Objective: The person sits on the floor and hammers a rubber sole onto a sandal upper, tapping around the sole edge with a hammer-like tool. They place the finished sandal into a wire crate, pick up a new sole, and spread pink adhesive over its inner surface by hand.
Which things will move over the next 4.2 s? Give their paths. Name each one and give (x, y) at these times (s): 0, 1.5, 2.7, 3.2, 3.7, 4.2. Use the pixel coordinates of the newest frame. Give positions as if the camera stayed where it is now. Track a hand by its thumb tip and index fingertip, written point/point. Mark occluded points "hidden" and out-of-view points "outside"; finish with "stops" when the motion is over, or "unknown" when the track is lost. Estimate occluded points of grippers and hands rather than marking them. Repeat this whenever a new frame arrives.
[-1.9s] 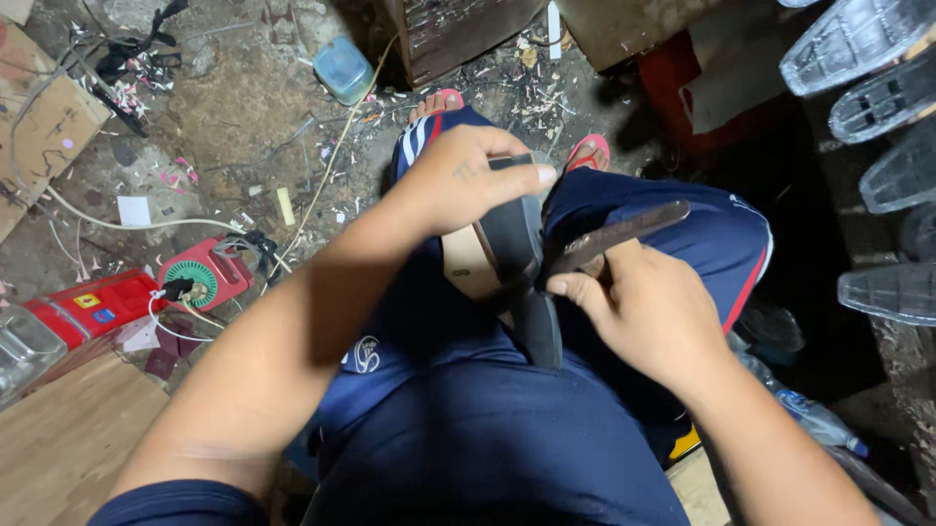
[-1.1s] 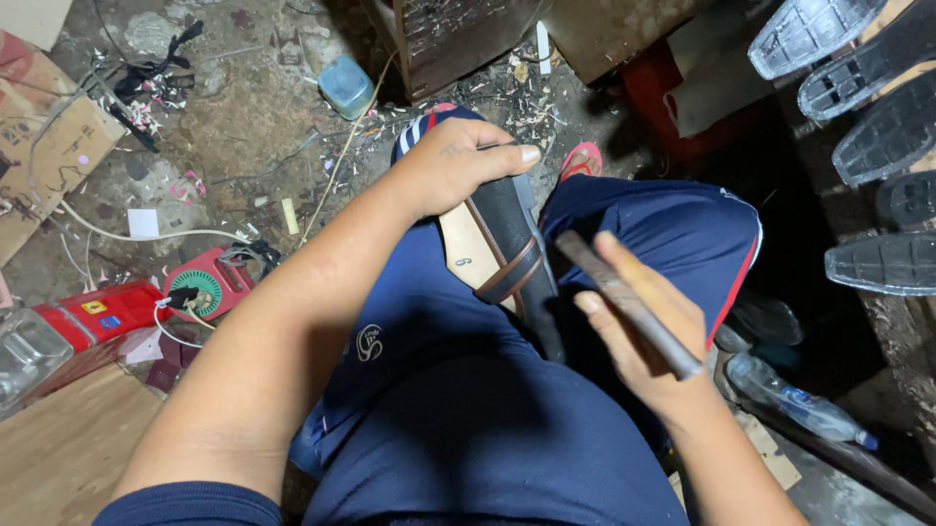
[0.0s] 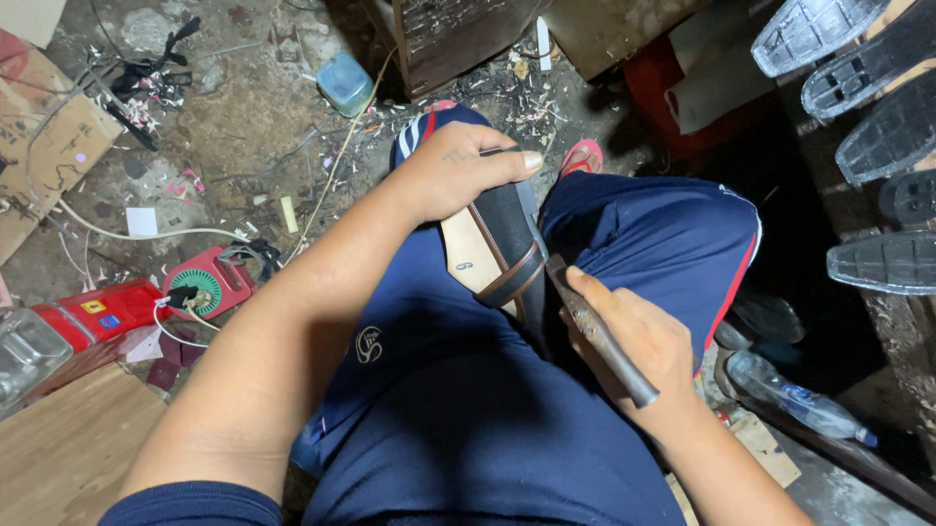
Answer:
black strapped shoe with attached sole: (502, 245) (503, 257) (558, 295) (654, 329) (672, 236) (634, 240)
cobbler's hammer with wooden handle: (603, 333) (644, 357) (638, 357) (730, 366) stops
left hand: (532, 164)/(524, 173) (521, 170)/(524, 176) (577, 342)/(584, 230) (639, 396)/(745, 278) (634, 370)/(650, 316) (677, 265)/(682, 197)
right hand: (568, 320)/(570, 266) (606, 357)/(613, 312) (640, 386)/(639, 346) (624, 367)/(602, 328) (702, 357)/(628, 240) (712, 335)/(613, 263)

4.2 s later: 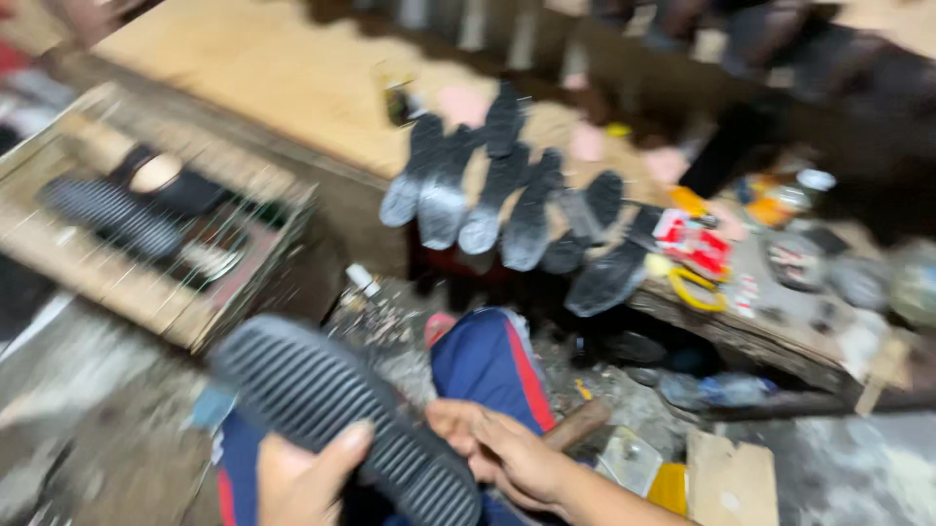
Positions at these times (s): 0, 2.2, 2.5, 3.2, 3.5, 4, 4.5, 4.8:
black strapped shoe with pink underside: hidden hidden hidden (306, 319) (389, 293) (330, 209) (215, 384) (270, 392)
left hand: (375, 419)/(371, 374) (311, 376)/(291, 367) (314, 381)/(291, 365) (294, 324)/(299, 289) (218, 202)/(207, 202) (90, 126)/(67, 144) (178, 374)/(230, 334) (227, 392)/(292, 370)

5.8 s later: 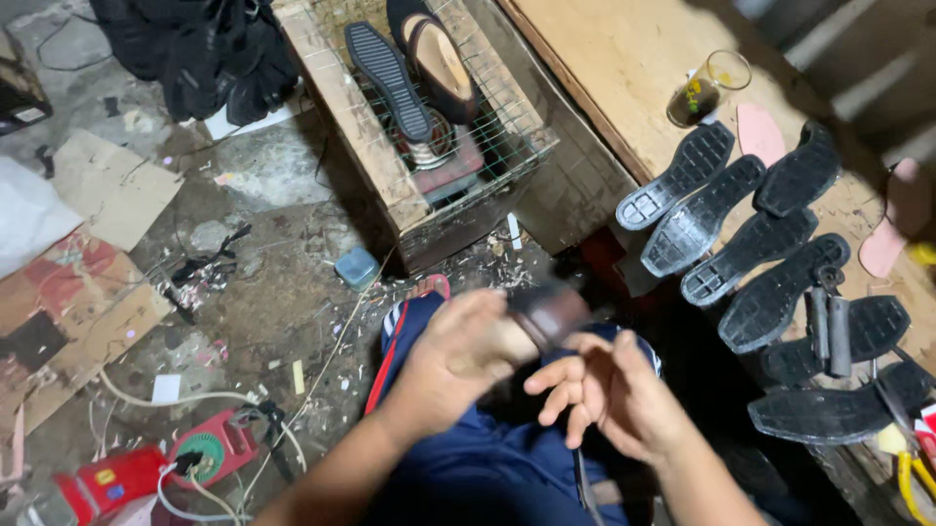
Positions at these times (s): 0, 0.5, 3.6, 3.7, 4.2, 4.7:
black strapped shoe with pink underside: (524, 330) (482, 384) (452, 348) (474, 360) (472, 395) (472, 395)
black ribbed rubber sole: hidden hidden hidden outside (332, 461) (498, 332)
left hand: (493, 371)/(494, 313) (393, 450)/(360, 402) unknown
right hand: (628, 334)/(552, 343) (550, 427)/(529, 357) (477, 375)/(468, 320) (509, 386)/(498, 329) (524, 413)/(508, 363) (531, 404)/(504, 365)

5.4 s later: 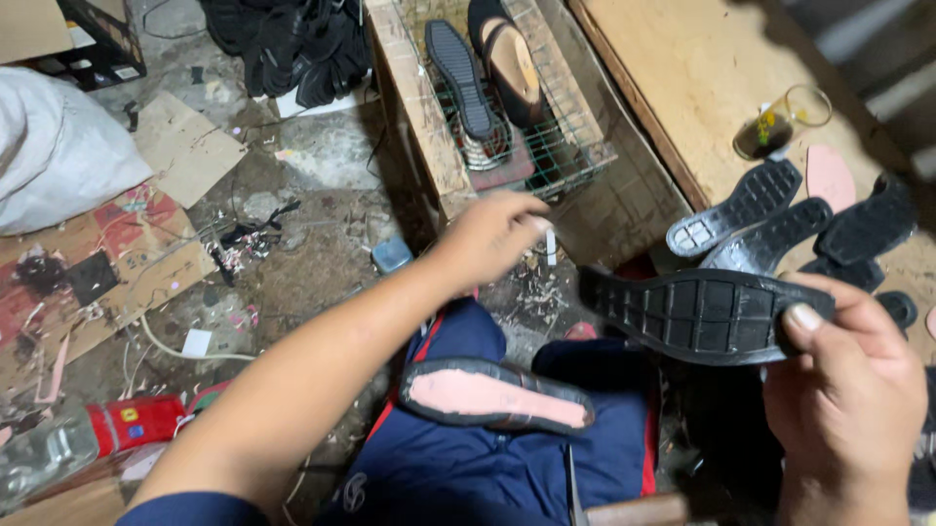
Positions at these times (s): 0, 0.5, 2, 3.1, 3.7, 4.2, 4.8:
black strapped shoe with pink underside: (497, 397) (497, 397) (497, 397) (434, 353) (420, 327) stops
black ribbed rubber sole: (459, 79) (455, 65) (451, 239) (538, 398) (469, 387) (459, 387) (455, 393)
black ribbed rubber sole: (702, 314) (638, 286) (469, 106) stops
left hand: (544, 227)/(543, 213) (495, 96)/(471, 94) (452, 349)/(459, 317) (442, 332)/(446, 271) (421, 329)/(429, 279) (433, 365)/(435, 291) (432, 357)/(433, 293)
right hand: (794, 316)/(786, 289) (690, 247)/(676, 233) (469, 222)/(442, 233) (566, 413)/(553, 383) (488, 386)/(486, 361) (484, 384)/(482, 359) (477, 387)/(475, 361)

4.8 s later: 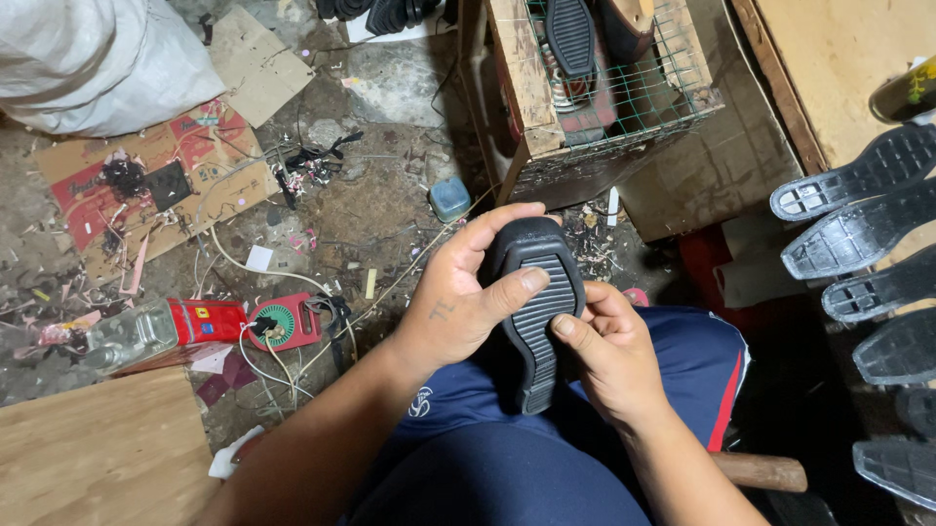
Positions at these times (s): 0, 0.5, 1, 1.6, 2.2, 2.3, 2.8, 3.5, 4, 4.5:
black strapped shoe with pink underside: (524, 240) (519, 243) (507, 245) (459, 263) (444, 270) (443, 271) (523, 280) (517, 282) (519, 321) (512, 314)
black ribbed rubber sole: (541, 321) (537, 329) (530, 339) (476, 230) (453, 237) (451, 239) (512, 313) (516, 313) (540, 348) (527, 356)
left hand: (537, 276)/(539, 213) (531, 273)/(535, 215) (521, 273)/(513, 225) (421, 164)/(423, 185) (415, 187)/(397, 185) (405, 189)/(388, 188) (434, 326)/(441, 282) (462, 345)/(474, 305) (496, 299)/(507, 335) (538, 225)/(571, 245)
right hand: (560, 321)/(559, 296) (557, 321)/(556, 294) (546, 325)/(543, 300) (518, 315)/(541, 256) (495, 318)/(513, 267) (502, 320)/(522, 262) (601, 320)/(609, 301) (593, 300)/(598, 286) (580, 313)/(583, 284) (559, 340)/(569, 280)

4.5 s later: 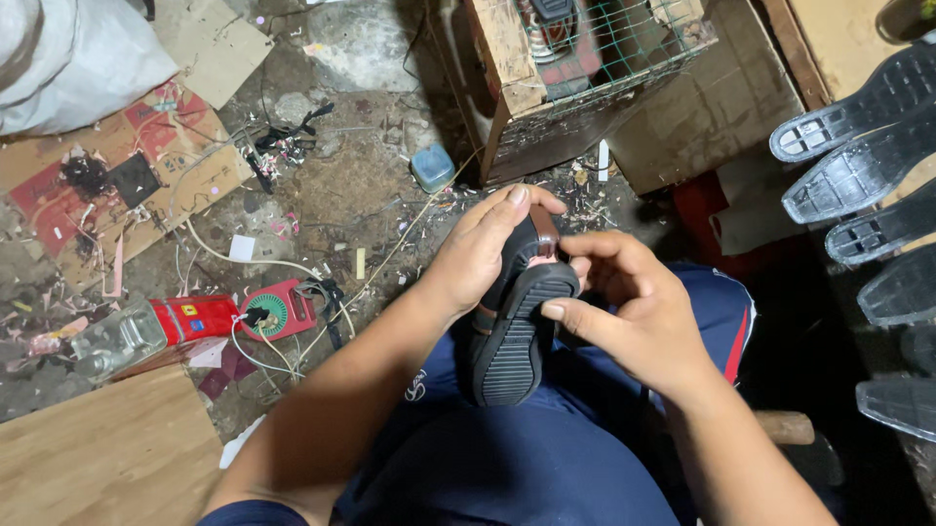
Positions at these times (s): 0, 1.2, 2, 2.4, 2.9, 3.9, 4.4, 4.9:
black strapped shoe with pink underside: (500, 289) (425, 195) (438, 255) (437, 285) (421, 290) (424, 294) (415, 305) (456, 234)
black ribbed rubber sole: (519, 333) (632, 449) (713, 325) (720, 332) (725, 336) (884, 108) outside outside
left hand: (520, 191)/(558, 209) (340, 103)/(371, 118) (372, 163)/(383, 152) (375, 201)/(391, 205) (352, 213)/(386, 225) (365, 229)/(369, 224) (358, 260)/(354, 242) (371, 239)/(372, 230)
right hand: (551, 313)/(557, 249) (776, 512)/(780, 474) (781, 416)/(757, 387) (766, 394)/(767, 357) (785, 379)/(786, 351) (911, 143)/(927, 115) (808, 31)/(866, 21) (567, 310)/(544, 269)

